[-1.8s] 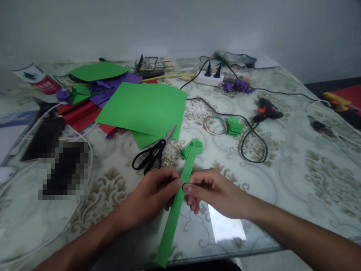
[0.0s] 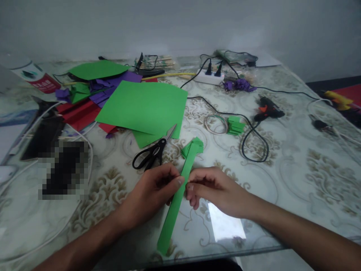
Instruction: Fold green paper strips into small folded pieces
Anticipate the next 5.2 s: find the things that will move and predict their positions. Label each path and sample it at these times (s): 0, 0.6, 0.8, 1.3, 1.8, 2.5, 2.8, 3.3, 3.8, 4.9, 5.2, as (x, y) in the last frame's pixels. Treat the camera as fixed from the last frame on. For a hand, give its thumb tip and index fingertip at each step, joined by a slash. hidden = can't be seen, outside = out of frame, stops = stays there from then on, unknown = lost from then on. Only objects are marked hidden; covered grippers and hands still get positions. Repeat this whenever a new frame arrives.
long green paper strip: (180, 192) (181, 192) (182, 193) (183, 189) (184, 186) (186, 181) (187, 179) (188, 178) (188, 174) (189, 179) (189, 181)
left hand: (184, 177)/(178, 190) (185, 179)/(178, 191) (185, 178)/(179, 191) (184, 178)/(178, 190) (183, 178)/(180, 191) (182, 180)/(179, 192) (182, 180)/(179, 192) (181, 182)/(179, 192) (184, 180)/(179, 193) (185, 182)/(182, 194) (186, 182)/(184, 193)
right hand: (183, 187)/(189, 197) (181, 189)/(189, 198) (181, 189)/(189, 197) (182, 184)/(191, 191) (184, 180)/(192, 187) (184, 177)/(193, 185) (185, 174)/(194, 183) (186, 172)/(195, 181) (186, 173)/(196, 180) (188, 170)/(197, 181) (186, 173)/(198, 183)

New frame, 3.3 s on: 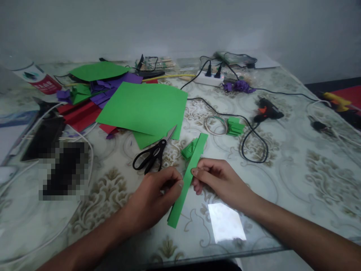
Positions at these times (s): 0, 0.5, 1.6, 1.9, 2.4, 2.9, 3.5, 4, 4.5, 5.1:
long green paper strip: (188, 178) (189, 175) (189, 180) (189, 182) (187, 188) (187, 188) (186, 190) (179, 194) (177, 200) (176, 206)
left hand: (181, 183)/(179, 193) (184, 180)/(179, 193) (185, 183)/(183, 195) (186, 183)/(185, 193) (186, 183)/(189, 193) (185, 184)/(185, 195) (186, 184)/(183, 197) (186, 180)/(184, 190) stops
right hand: (187, 173)/(195, 182) (186, 174)/(196, 181) (188, 171)/(197, 181) (186, 173)/(198, 184) (185, 180)/(195, 186) (186, 179)/(195, 184) (191, 168)/(200, 179) (191, 170)/(196, 178) (187, 175)/(193, 185) (187, 176)/(196, 181)

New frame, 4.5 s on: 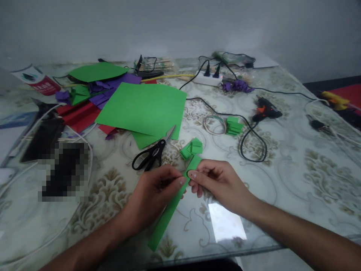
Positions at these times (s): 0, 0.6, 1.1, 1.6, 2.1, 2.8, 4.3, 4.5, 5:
long green paper strip: (176, 199) (175, 205) (171, 212) (172, 215) (172, 215) (180, 196) (192, 170) (191, 168) (187, 172)
left hand: (185, 179)/(184, 188) (186, 180)/(186, 190) (184, 180)/(184, 192) (182, 180)/(183, 192) (183, 184)/(183, 193) (183, 181)/(183, 191) (182, 177)/(184, 173) stops
right hand: (186, 175)/(192, 184) (186, 175)/(195, 180) (183, 181)/(194, 187) (182, 182)/(192, 188) (186, 174)/(191, 177) (190, 166)/(196, 175) (192, 167)/(190, 157) (192, 168)/(190, 156) (189, 174)/(190, 158)

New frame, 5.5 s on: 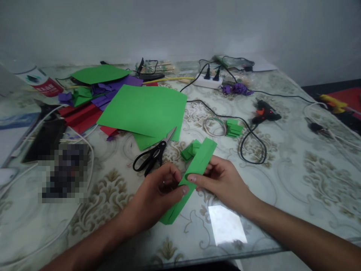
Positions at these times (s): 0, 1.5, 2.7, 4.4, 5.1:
long green paper strip: (189, 181) (190, 197) (192, 197) (184, 184) (186, 187)
left hand: (189, 187)/(179, 186) (195, 199)/(184, 187) (194, 202)/(186, 204) (187, 179)/(180, 190) (184, 178)/(180, 175)
right hand: (187, 179)/(192, 173) (195, 159)/(193, 158) (197, 155)/(193, 158) (184, 186)/(193, 181) (185, 179)/(191, 176)

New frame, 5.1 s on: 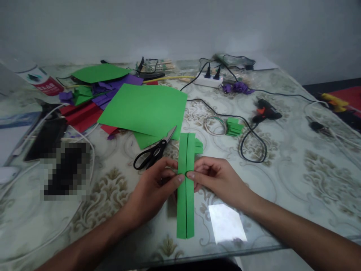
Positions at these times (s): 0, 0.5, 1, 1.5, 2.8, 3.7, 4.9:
long green paper strip: (186, 184) (184, 173) (183, 173) (187, 166) stops
left hand: (184, 176)/(180, 173) (185, 181)/(183, 163) (184, 182)/(183, 161) (177, 168)/(174, 173) (180, 184)/(170, 188) (179, 185)/(173, 191) (177, 173)/(173, 175)
right hand: (186, 177)/(192, 174) (187, 182)/(194, 168) (190, 182)/(190, 165) (190, 176)/(192, 159) (195, 166)/(197, 165) (195, 162)/(196, 162) (197, 164)/(200, 162)

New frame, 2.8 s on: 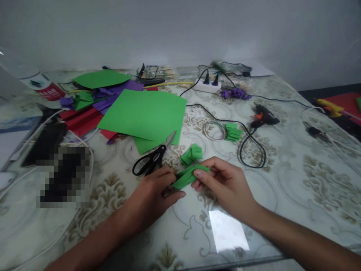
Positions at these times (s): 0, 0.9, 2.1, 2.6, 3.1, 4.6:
left hand: (179, 190)/(169, 195) (179, 192)/(172, 198) (177, 179)/(172, 182) (174, 179)/(180, 175) (173, 179)/(184, 174) (173, 172)/(169, 170)
right hand: (194, 173)/(197, 171) (195, 169)/(195, 168) (196, 170)/(199, 168) (195, 170)/(194, 166) (195, 171)/(195, 167) (202, 161)/(202, 158)

